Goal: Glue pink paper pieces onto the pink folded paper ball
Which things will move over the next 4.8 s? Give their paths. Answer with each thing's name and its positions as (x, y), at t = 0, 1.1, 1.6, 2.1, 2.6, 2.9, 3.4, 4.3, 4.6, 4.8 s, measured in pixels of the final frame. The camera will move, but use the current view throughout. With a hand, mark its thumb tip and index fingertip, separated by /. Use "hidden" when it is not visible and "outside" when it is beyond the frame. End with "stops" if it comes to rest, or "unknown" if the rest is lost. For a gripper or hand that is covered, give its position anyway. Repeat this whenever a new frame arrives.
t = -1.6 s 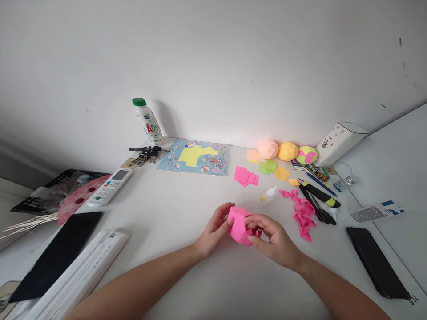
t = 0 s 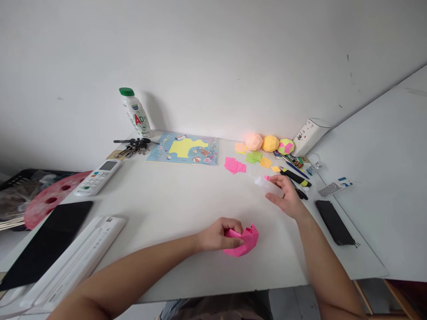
pink folded paper ball: (243, 242) (240, 237) (240, 236) (239, 233) (239, 234) (239, 234) (240, 235) (241, 235) (242, 239) (243, 239)
small white glue bottle: (263, 181) (262, 215) (262, 215) (264, 213) (263, 214) (264, 214) (266, 214) (273, 190) (263, 196) (264, 197)
left hand: (244, 245)/(236, 243) (241, 231)/(243, 231) (240, 231)/(242, 231) (240, 230)/(245, 227) (240, 230)/(245, 227) (240, 230)/(244, 226) (240, 230)/(245, 227) (240, 233)/(243, 233) (241, 238)/(241, 240) (241, 238)/(239, 241)
right hand: (266, 194)/(268, 180) (264, 206)/(264, 214) (265, 208)/(263, 212) (268, 213)/(264, 210) (268, 217)/(264, 211) (269, 218)/(264, 211) (269, 218)/(266, 212) (273, 200)/(270, 190) (255, 202)/(261, 195) (261, 205)/(263, 191)

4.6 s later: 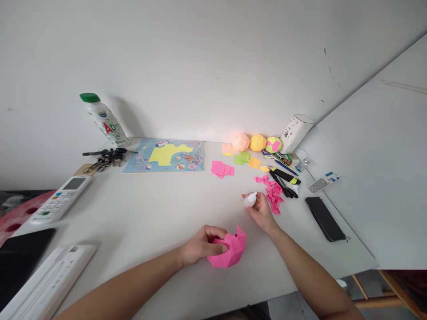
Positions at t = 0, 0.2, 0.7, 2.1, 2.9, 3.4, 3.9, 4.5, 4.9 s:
pink folded paper ball: (229, 251) (230, 251) (231, 246) (232, 248) (235, 229) (228, 237) (226, 229) stops
small folded pink paper piece: hidden hidden (276, 207) (240, 229) (249, 226) (243, 222) (241, 227) (241, 234) (241, 231)
left hand: (227, 250)/(228, 252) (227, 251)/(226, 253) (225, 248)/(219, 246) (224, 253)/(222, 251) (224, 234)/(238, 217) (224, 236)/(227, 207) (223, 224)/(223, 205) stops
right hand: (244, 206)/(250, 197) (250, 208)/(252, 193) (273, 202)/(278, 209) (243, 230)/(238, 227) (249, 235)/(248, 221) (247, 223)/(242, 216) (244, 231)/(245, 232) (243, 241)/(247, 243) (246, 229)/(244, 230)

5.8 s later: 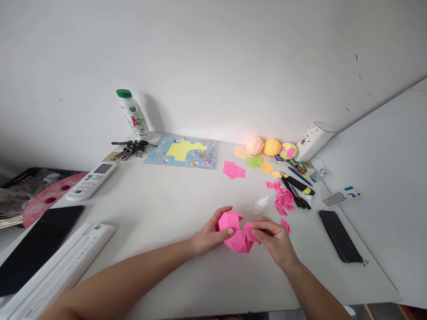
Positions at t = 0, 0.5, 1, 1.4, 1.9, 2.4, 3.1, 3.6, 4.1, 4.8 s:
left hand: (233, 229)/(232, 208) (233, 228)/(233, 208) (233, 231)/(230, 207) (235, 242)/(233, 209) (235, 242)/(233, 210) (235, 243)/(234, 210) (236, 246)/(235, 211) (235, 246)/(233, 207) (236, 244)/(235, 209) (236, 242)/(237, 209)
right hand: (253, 231)/(251, 229) (252, 232)/(249, 229) (251, 233)/(248, 230) (251, 235)/(248, 232) (250, 236)/(247, 233) (250, 236)/(247, 234) (247, 238)/(246, 236) (246, 240)/(249, 239) (249, 234)/(249, 232) (249, 238)/(247, 230)

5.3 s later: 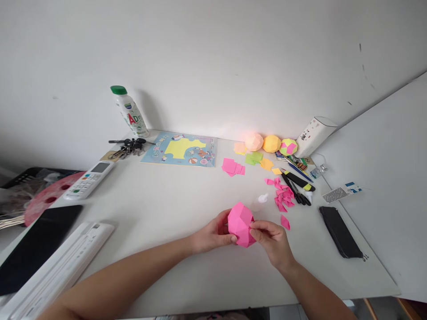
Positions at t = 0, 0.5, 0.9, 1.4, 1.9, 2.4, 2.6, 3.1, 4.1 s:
pink folded paper ball: (241, 225) (242, 228) (242, 228) (235, 219) (235, 223) (239, 215) (238, 214) (237, 215) (238, 227)
left hand: (236, 238)/(241, 213) (236, 237)/(242, 214) (237, 238)/(245, 217) (229, 214)/(238, 207) (229, 211)/(239, 220) (230, 215)/(230, 199) (227, 209)/(226, 206) (226, 211)/(231, 209) (236, 240)/(237, 241)
right hand: (251, 231)/(250, 227) (252, 230)/(249, 228) (252, 227)/(248, 224) (247, 237)/(242, 231) (260, 212)/(271, 195) (257, 205)/(259, 201) (255, 209)/(256, 204) stops

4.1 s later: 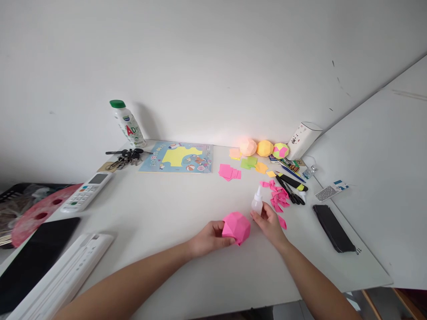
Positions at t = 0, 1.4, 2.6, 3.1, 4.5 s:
pink folded paper ball: (237, 228) (229, 217) (230, 219) stops
small white glue bottle: (258, 202) (255, 220) (256, 218) (255, 219) (258, 217)
left hand: (236, 240)/(236, 241) (229, 224)/(230, 223) (230, 227)/(232, 226) stops
right hand: (252, 211)/(253, 206) (258, 213)/(258, 213) (260, 209)/(260, 214) (258, 211)/(259, 215) (263, 208)/(262, 213)

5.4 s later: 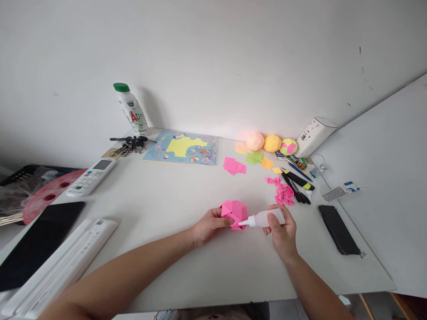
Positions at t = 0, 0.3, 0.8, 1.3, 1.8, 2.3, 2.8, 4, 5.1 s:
pink folded paper ball: (234, 214) (234, 214) (234, 214) (233, 212) (233, 210) (233, 210) (233, 209) (233, 208) (241, 200)
small white glue bottle: (266, 219) (267, 220) (280, 218) (309, 194) (306, 199) (306, 204) stops
small folded pink paper piece: hidden hidden hidden (286, 221) (286, 221) (286, 221) (274, 215) (264, 211) (252, 211)
left hand: (234, 221)/(236, 220) (234, 221)/(235, 220) (233, 220)/(233, 220) (230, 215)/(231, 216) (229, 212)/(232, 214) (229, 212)/(233, 213) (230, 211)/(234, 211) (228, 209)/(232, 212) (232, 221)/(234, 213)
right hand: (268, 213)/(268, 212) (268, 217)/(271, 213) (286, 216)/(285, 211) (298, 194)/(306, 190) (296, 201)/(305, 201) (298, 205)/(305, 210) (276, 220)/(281, 226) (265, 210)/(262, 213) (254, 213)/(254, 218)

